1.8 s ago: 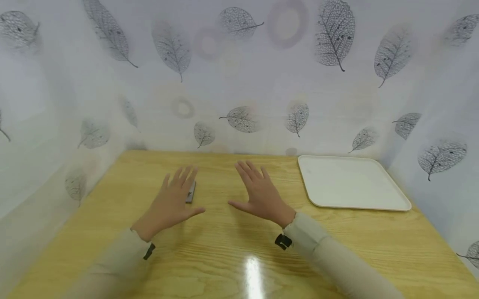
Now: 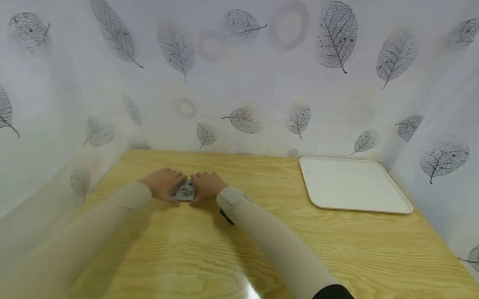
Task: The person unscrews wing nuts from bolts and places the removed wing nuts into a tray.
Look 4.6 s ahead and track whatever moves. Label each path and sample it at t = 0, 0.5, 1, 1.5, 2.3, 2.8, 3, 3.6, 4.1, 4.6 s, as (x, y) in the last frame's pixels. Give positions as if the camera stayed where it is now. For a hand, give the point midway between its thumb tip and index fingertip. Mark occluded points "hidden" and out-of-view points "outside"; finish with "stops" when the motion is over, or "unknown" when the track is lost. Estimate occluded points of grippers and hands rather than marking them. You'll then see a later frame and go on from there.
gray perforated plate with bolt: (183, 190) (183, 191) (184, 198) (185, 195) (193, 183) (209, 186) (211, 186) (214, 187) (216, 189) (219, 177)
metal wing nut: (186, 192) (186, 193) (186, 197) (187, 196) (201, 187) (216, 189) (219, 190) (225, 192) (227, 194) (233, 186)
left hand: (182, 191) (180, 192) (180, 197) (179, 197) (191, 188) (206, 189) (209, 190) (215, 192) (217, 192) (213, 178)
right hand: (189, 191) (190, 193) (190, 198) (191, 198) (203, 189) (219, 190) (222, 190) (227, 191) (228, 193) (232, 185)

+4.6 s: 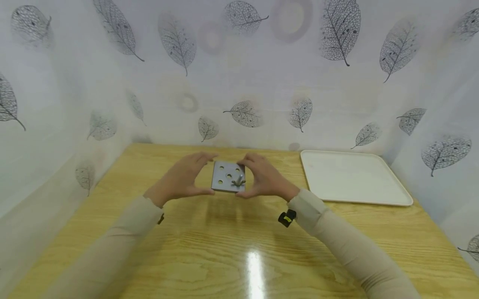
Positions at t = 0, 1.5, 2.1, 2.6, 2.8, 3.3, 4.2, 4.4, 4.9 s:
gray perforated plate with bolt: (228, 177) (232, 168) (237, 165) (239, 169) (239, 170) (242, 175) (244, 179) stops
metal wing nut: (237, 183) (243, 180) (247, 180) (247, 186) (247, 187) (249, 192) stops
left hand: (217, 175) (235, 169) (240, 172) (240, 176) (242, 177) (245, 183) stops
right hand: (236, 181) (234, 176) (237, 175) (236, 179) (237, 180) (242, 184) (253, 195) stops

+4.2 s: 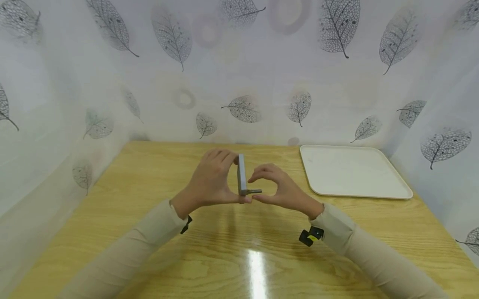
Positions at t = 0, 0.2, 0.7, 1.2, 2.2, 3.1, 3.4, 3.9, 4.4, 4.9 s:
right hand: (251, 190) (251, 190) (249, 192) (249, 195) (254, 198) (253, 201) (255, 198) stops

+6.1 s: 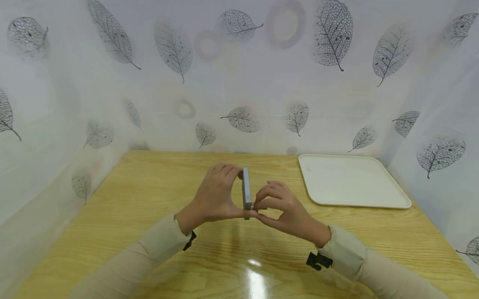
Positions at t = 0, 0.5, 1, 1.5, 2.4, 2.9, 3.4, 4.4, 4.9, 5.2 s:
right hand: (255, 216) (255, 217) (253, 205) (252, 209) (255, 216) (253, 210) stops

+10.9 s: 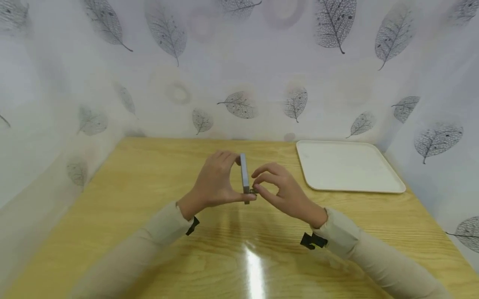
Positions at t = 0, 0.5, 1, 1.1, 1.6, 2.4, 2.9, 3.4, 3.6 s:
right hand: (254, 188) (253, 189) (253, 198) (253, 200) (253, 192) (255, 194) stops

